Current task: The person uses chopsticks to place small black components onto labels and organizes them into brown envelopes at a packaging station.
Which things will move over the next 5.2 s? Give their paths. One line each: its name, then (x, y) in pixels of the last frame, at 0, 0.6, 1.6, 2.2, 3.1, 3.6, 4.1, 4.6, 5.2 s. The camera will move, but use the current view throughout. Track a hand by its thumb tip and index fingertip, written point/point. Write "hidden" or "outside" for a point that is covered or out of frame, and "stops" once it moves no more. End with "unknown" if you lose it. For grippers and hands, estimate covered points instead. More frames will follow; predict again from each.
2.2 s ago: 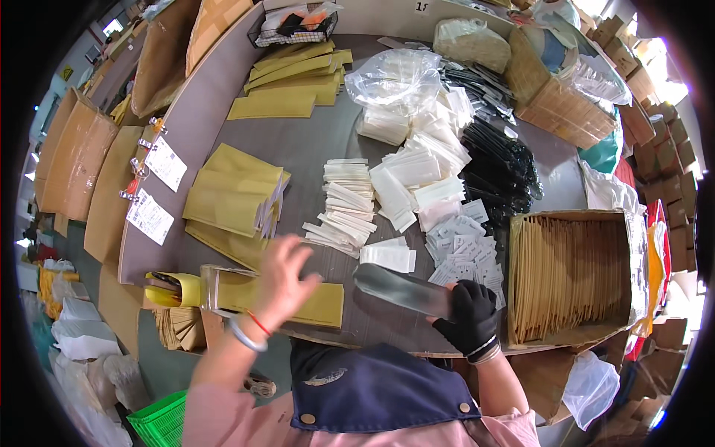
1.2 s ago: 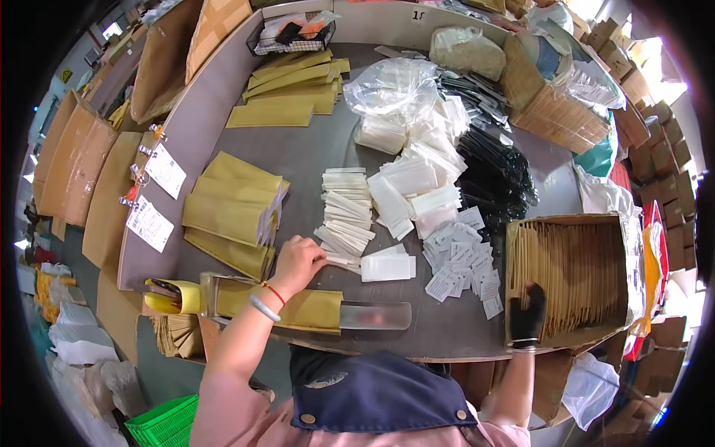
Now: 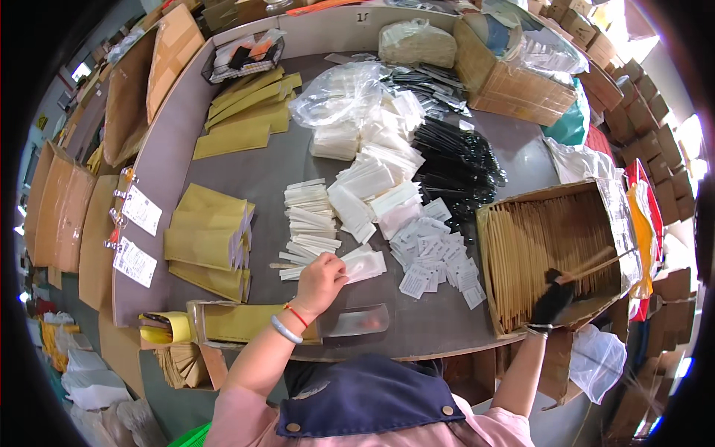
clear plastic guide strip: (352, 322) (352, 322) (352, 322) (352, 322) (363, 314) (372, 304) (383, 296) (381, 321) (358, 322)
brown paper envelope: (259, 323) (259, 323) (259, 323) (259, 323) (281, 322) (279, 304) (202, 228) (215, 190) (215, 190)
pair of wooden chopsticks: (592, 265) (456, 180) (363, 298) (379, 302) hidden hidden hidden hidden hidden
white folded napkin: (362, 266) (361, 319) (350, 322) (349, 322) hidden hidden hidden hidden hidden
left hand: (345, 281)/(340, 274) (365, 320)/(368, 300) (340, 344)/(345, 331) (325, 347)/(324, 320) (343, 333)/(352, 308) (335, 320)/(348, 311) (270, 286)/(268, 273) (324, 324)/(292, 291) (297, 272)/(295, 272)
right hand: (558, 276)/(558, 275) (484, 207)/(487, 194) (394, 312)/(401, 304) (412, 311)/(407, 297) (364, 329)/(367, 306) (380, 327)/(380, 288) (418, 321)/(428, 286) (411, 335)/(415, 302) (508, 278)/(516, 268)

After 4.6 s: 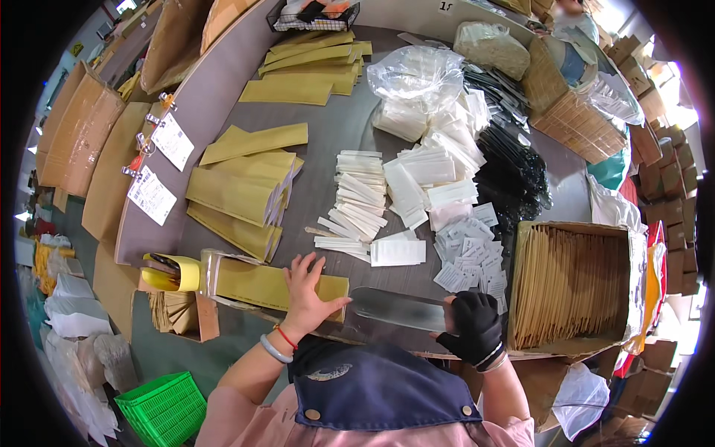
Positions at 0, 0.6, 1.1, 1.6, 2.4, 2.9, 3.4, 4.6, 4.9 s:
clear plastic guide strip: (400, 310) (375, 305) (375, 305) (375, 305) (375, 305) (375, 305) (375, 305) (409, 292) (398, 309)
pair of wooden chopsticks: hidden hidden hidden (573, 248) (491, 191) (390, 292) (387, 306) hidden hidden
white folded napkin: (398, 253) (398, 253) (400, 250) (388, 304) (398, 312) (381, 306) (377, 308) hidden hidden
small printed white packet: hidden hidden hidden hidden (442, 275) (392, 306) (387, 309) hidden hidden
left hand: (347, 301)/(322, 260) (331, 241)/(329, 241) (383, 257)/(385, 243) (374, 304)/(373, 292) (439, 280)/(444, 269) (361, 330)/(373, 313) (340, 321)/(343, 284) (321, 273)/(313, 242) (347, 300)/(323, 260)
right hand: (436, 333)/(450, 301) (530, 299)/(540, 292) (550, 310)/(555, 307) (552, 283)/(555, 279) (517, 212)/(517, 205) (421, 304)/(428, 295) (426, 315)/(418, 299) (443, 322)/(459, 291) (431, 333)/(441, 300)

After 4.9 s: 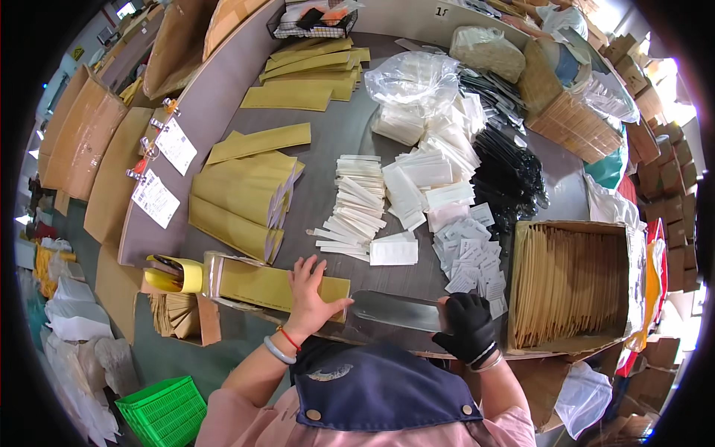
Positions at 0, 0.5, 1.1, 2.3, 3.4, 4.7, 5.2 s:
clear plastic guide strip: (399, 311) (377, 308) (377, 308) (377, 308) (377, 308) (406, 293) (364, 303)
pair of wooden chopsticks: hidden hidden hidden (490, 190) (391, 308) hidden hidden
white folded napkin: (393, 253) (393, 253) (395, 251) hidden (378, 310) hidden hidden
small printed white packet: hidden hidden hidden (454, 285) (386, 312) hidden hidden
left hand: (349, 302)/(324, 262) (338, 252)/(335, 248) (379, 264)/(378, 251) (449, 292)/(461, 279) (340, 325)/(344, 286) (343, 298)/(330, 266) (348, 299)/(332, 263)
right hand: (432, 333)/(441, 301) (482, 300)/(498, 284) (548, 311)/(550, 309) (510, 215)/(512, 206) (428, 317)/(420, 300) (435, 322)/(453, 292) (374, 325)/(385, 292)

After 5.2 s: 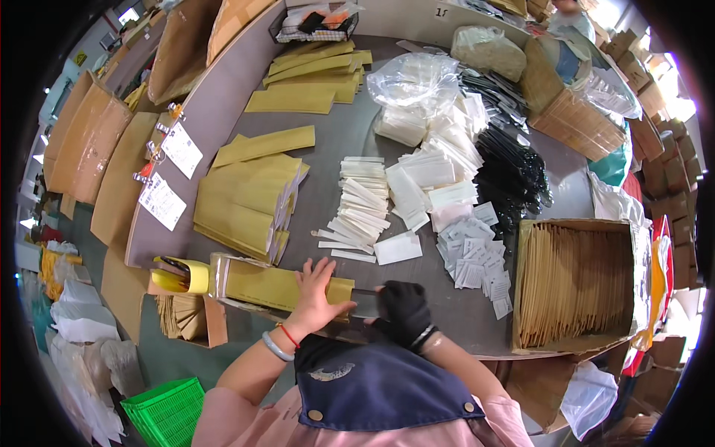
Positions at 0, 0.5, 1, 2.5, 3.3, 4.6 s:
clear plastic guide strip: (366, 304) (379, 306) (379, 306) (379, 306) (379, 306) (411, 286)
brown paper envelope: (286, 288) (286, 288) (286, 288) (286, 288) (286, 288) (230, 213)
pair of wooden chopsticks: hidden hidden (572, 269) (546, 250) (395, 310) hidden
white folded napkin: (398, 248) (398, 248) (402, 252) (386, 305) (377, 308) hidden
left hand: (351, 300)/(334, 265) (359, 259)/(354, 256) (390, 264)/(387, 250) (376, 316)/(384, 290) (341, 323)/(348, 290) (258, 246)/(268, 231)
right hand: (376, 325)/(387, 292) (548, 305)/(556, 303) (559, 306)/(564, 301) (522, 271)/(522, 275) (437, 318)/(429, 302) (439, 322)/(454, 293)

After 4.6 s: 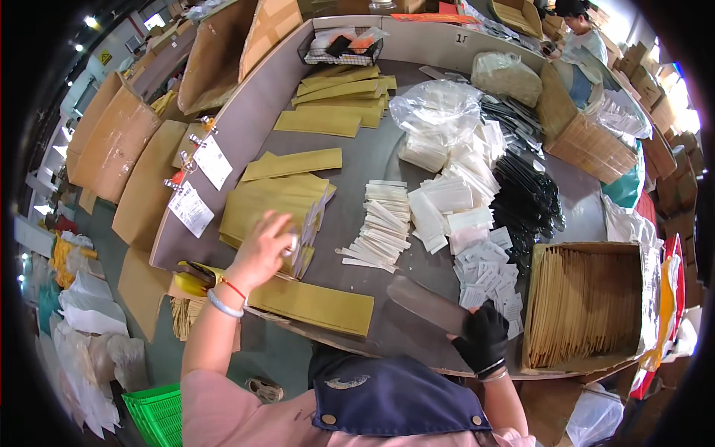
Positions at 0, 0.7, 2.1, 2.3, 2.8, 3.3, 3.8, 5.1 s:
clear plastic guide strip: (428, 305) (426, 316) (411, 330) (383, 319) (407, 321) stops
pile of brown envelopes: (275, 215) (276, 211) (320, 130) stops
white folded napkin: hidden hidden hidden hidden (427, 227) (410, 290) (416, 289) (403, 322)
white folded napkin: hidden hidden hidden hidden (425, 220) (411, 265) stops
left hand: (286, 258)/(296, 245) (310, 262)/(279, 215) (374, 318)/(351, 279) (369, 309)/(355, 275) (357, 264)/(356, 263) (374, 279)/(373, 276) (397, 295)/(395, 286) (392, 319)/(395, 309)
right hand: (453, 340)/(469, 313) (441, 347)/(462, 323) (439, 353)/(449, 324) (393, 338)/(400, 306) (430, 239)/(444, 221) (446, 285)/(450, 267) (562, 326)/(568, 325) (516, 305)/(513, 312)

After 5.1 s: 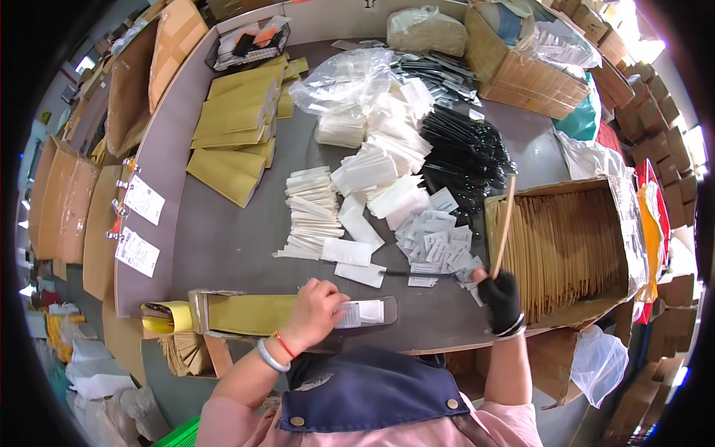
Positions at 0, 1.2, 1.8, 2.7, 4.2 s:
brown paper envelope: (266, 314) (277, 316) (257, 309) (208, 250) (208, 250)
pair of wooden chopsticks: (504, 227) (373, 317) hidden hidden hidden
left hand: (345, 312)/(345, 301) (346, 335)/(347, 300) (327, 315)/(338, 306) (328, 316)/(296, 282) (328, 265)/(326, 262)
right hand: (476, 271)/(474, 278) (397, 318)/(394, 309) (402, 325)/(406, 291) (403, 335)/(407, 303) (540, 276)/(545, 273)

